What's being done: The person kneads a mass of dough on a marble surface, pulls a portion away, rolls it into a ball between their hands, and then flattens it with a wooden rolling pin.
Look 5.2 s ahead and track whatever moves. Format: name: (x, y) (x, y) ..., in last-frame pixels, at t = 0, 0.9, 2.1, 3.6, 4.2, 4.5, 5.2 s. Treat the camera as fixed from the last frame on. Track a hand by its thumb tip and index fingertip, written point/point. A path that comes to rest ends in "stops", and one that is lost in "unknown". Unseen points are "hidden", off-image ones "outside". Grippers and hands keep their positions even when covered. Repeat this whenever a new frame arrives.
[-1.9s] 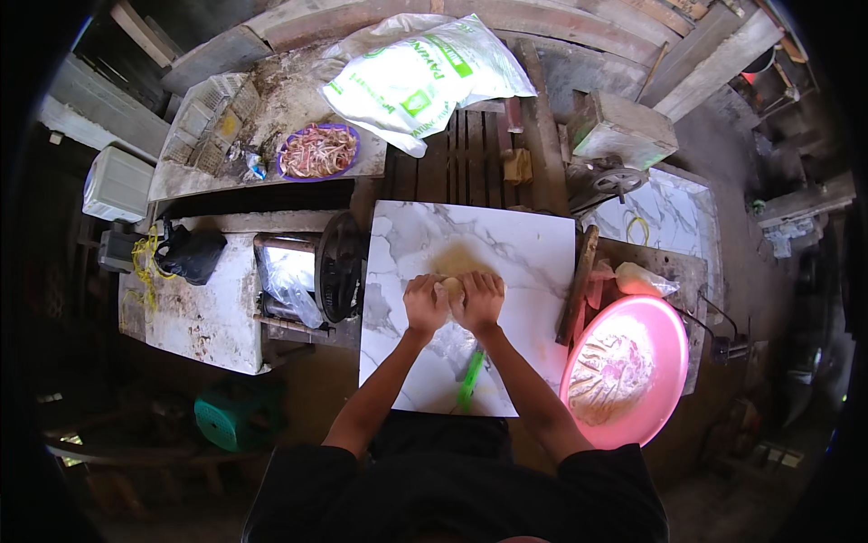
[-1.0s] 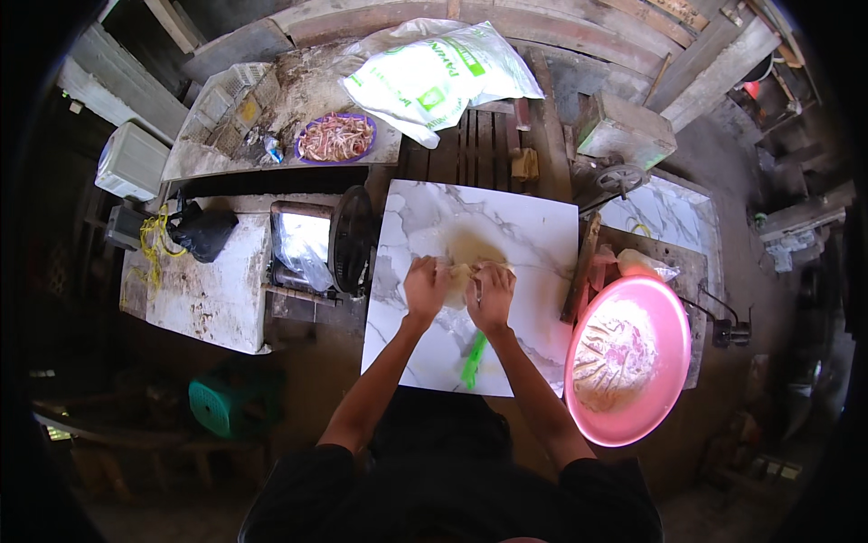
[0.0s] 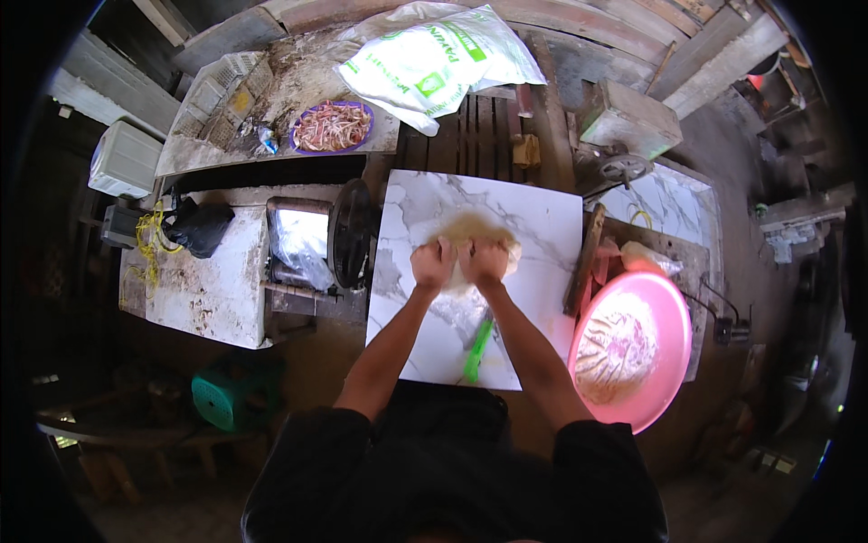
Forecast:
large mass of dough: (462, 255) (455, 275) (454, 285) (459, 290) (469, 247) (476, 270) (471, 245)
left hand: (445, 244)/(442, 260) (438, 272)/(437, 277) (437, 270)/(438, 283) (454, 321)/(458, 290) (456, 270)/(465, 243) (460, 304)/(473, 275) (463, 272)/(457, 237)
right hand: (466, 250)/(472, 254) (457, 278)/(460, 270) (460, 280)/(461, 277) (470, 310)/(460, 274) (481, 260)/(481, 233) (485, 292)/(484, 260) (489, 256)/(487, 237)

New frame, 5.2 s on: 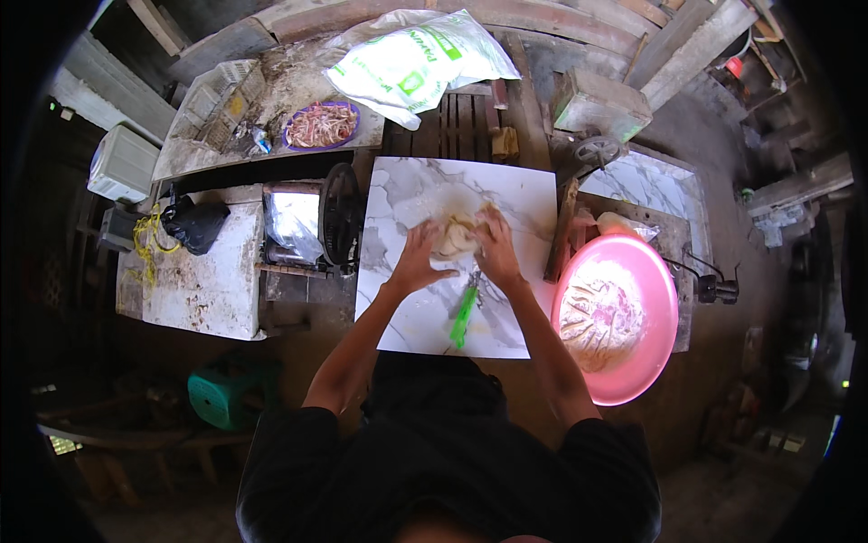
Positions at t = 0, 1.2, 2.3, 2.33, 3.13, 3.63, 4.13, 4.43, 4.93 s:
large mass of dough: (457, 240) (453, 240) (444, 274) (444, 273) (442, 249) (441, 258) (442, 284) (441, 264) (439, 241)
left hand: (451, 268)/(444, 233) (440, 228)/(439, 231) (431, 255)/(426, 264) (430, 253)/(425, 262) (420, 226)/(427, 226) (434, 244)/(434, 235) (432, 255)/(428, 254) (429, 231)/(424, 228) (426, 218)/(419, 212)
right hand: (476, 251)/(472, 232) (469, 232)/(471, 231) (454, 252)/(460, 259) (453, 250)/(459, 257) (440, 220)/(446, 231) (441, 260)/(445, 242) (448, 264)/(451, 264) (446, 243)/(450, 245) (432, 282)/(444, 252)

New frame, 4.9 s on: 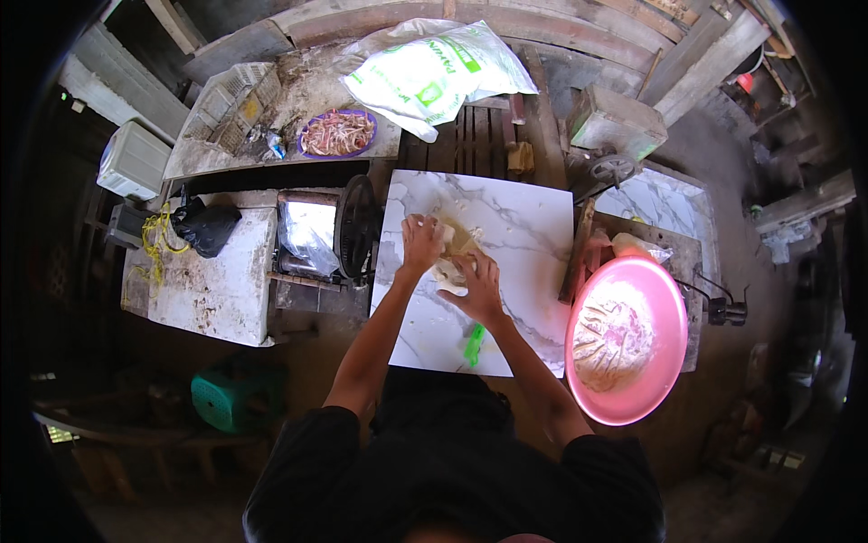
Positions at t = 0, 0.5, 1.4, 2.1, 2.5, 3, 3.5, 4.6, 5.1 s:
large mass of dough: (452, 252) (454, 270) (455, 248) (455, 271) (459, 285) (464, 263) (455, 277) (483, 251) (464, 263)
left hand: (440, 230)/(433, 223) (445, 274)/(443, 261) (445, 239)/(441, 241) (450, 254)/(449, 254) (453, 267)/(454, 267) (459, 244)/(454, 257) (445, 267)/(439, 271) (460, 230)/(464, 246) (469, 249)/(457, 238)
right hand: (443, 294)/(456, 265) (462, 273)/(467, 260) (471, 236)/(471, 236) (456, 260)/(462, 256) (464, 265)/(470, 269) (478, 264)/(485, 270) (461, 275)/(470, 263) (512, 223)/(508, 239) (468, 266)/(473, 248)

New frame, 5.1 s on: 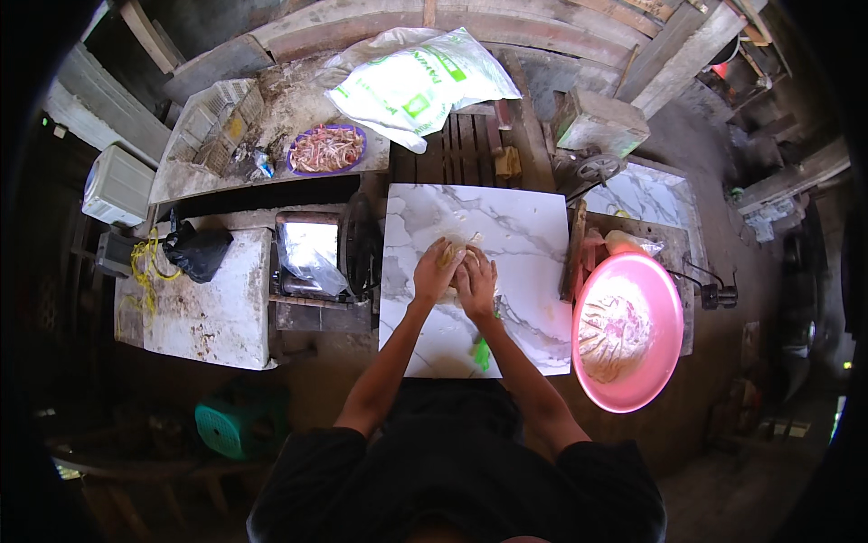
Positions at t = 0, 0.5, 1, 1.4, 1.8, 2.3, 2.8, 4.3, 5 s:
large mass of dough: (456, 271) (456, 282) (443, 265) (446, 259) (451, 261) (449, 255) (454, 261) (445, 242) (446, 238)
left hand: (459, 257)/(446, 247) (449, 265)/(441, 279) (420, 255)/(419, 249) (438, 271)/(428, 251) (424, 270)/(430, 267) (417, 256)/(422, 258) (436, 261)/(433, 247) (471, 292)/(465, 246) (463, 282)/(468, 246)
right hand: (460, 274)/(463, 256) (460, 293)/(460, 290) (422, 303)/(444, 261) (442, 289)/(443, 254) (443, 292)/(446, 275) (448, 277)/(451, 266) (445, 273)/(462, 270) (465, 287)/(470, 252) (505, 265)/(504, 263)

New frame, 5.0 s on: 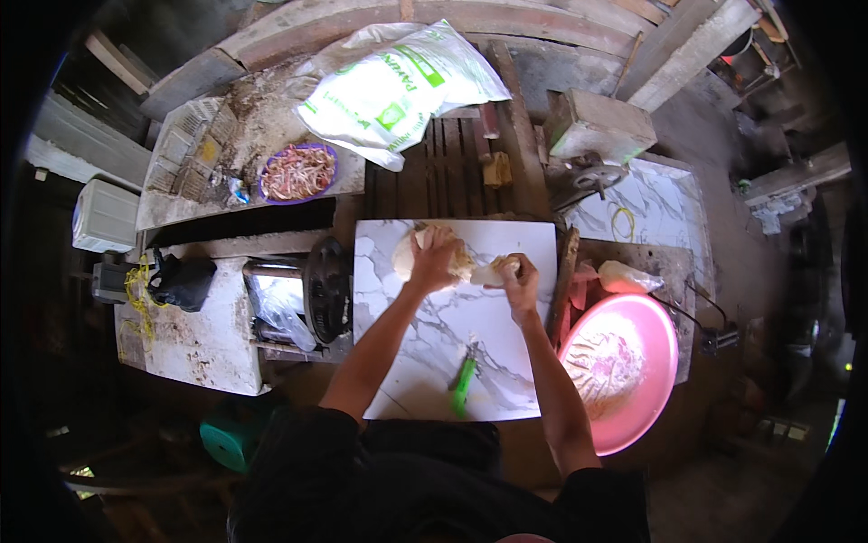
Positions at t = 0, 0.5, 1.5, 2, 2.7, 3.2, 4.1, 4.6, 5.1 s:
small portion of dough: (499, 270) (474, 260) (499, 304) (461, 305) (441, 310) (426, 312) (445, 285) (461, 300) (396, 297)
left hand: (456, 286)/(461, 248) (451, 294)/(455, 233) (461, 274)/(459, 228) (445, 284)/(464, 272) (447, 284)/(471, 265) (414, 286)/(425, 307) (458, 288)/(450, 275) (459, 279)/(470, 294) (386, 270)/(401, 286)
right hand: (498, 271)/(497, 267) (465, 273)/(475, 253) (497, 303)/(499, 293) (463, 283)/(453, 293) (418, 310)/(448, 248) (454, 305)/(461, 277) (474, 286)/(481, 277) (460, 311)/(460, 296) (474, 266)/(477, 254)

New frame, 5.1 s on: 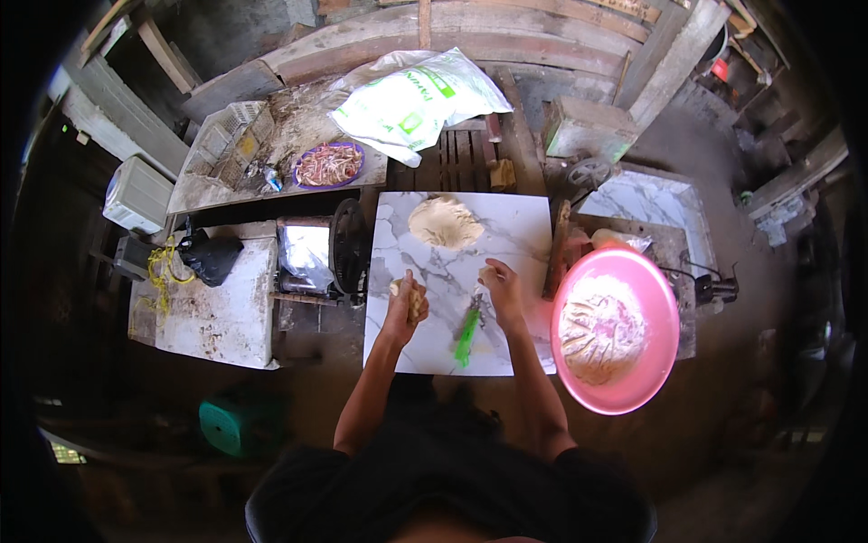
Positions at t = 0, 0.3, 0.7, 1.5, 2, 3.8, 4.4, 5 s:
small portion of dough: (410, 299) (432, 302) (435, 281) (408, 325) (415, 301) hidden hidden (430, 299)
left hand: (401, 272)/(415, 288) (418, 279)/(432, 290) (424, 262)/(439, 264) (391, 312)/(407, 308) (405, 284)/(415, 283) (402, 286)/(433, 252) (417, 261)/(450, 250) (405, 273)/(417, 237)
right hand: (484, 273)/(487, 263) (470, 250)/(469, 243) (474, 279)/(471, 271) (435, 335)/(431, 328) (470, 248)/(468, 246) (410, 314)/(405, 269) (430, 276)/(419, 236) (430, 288)/(432, 245)

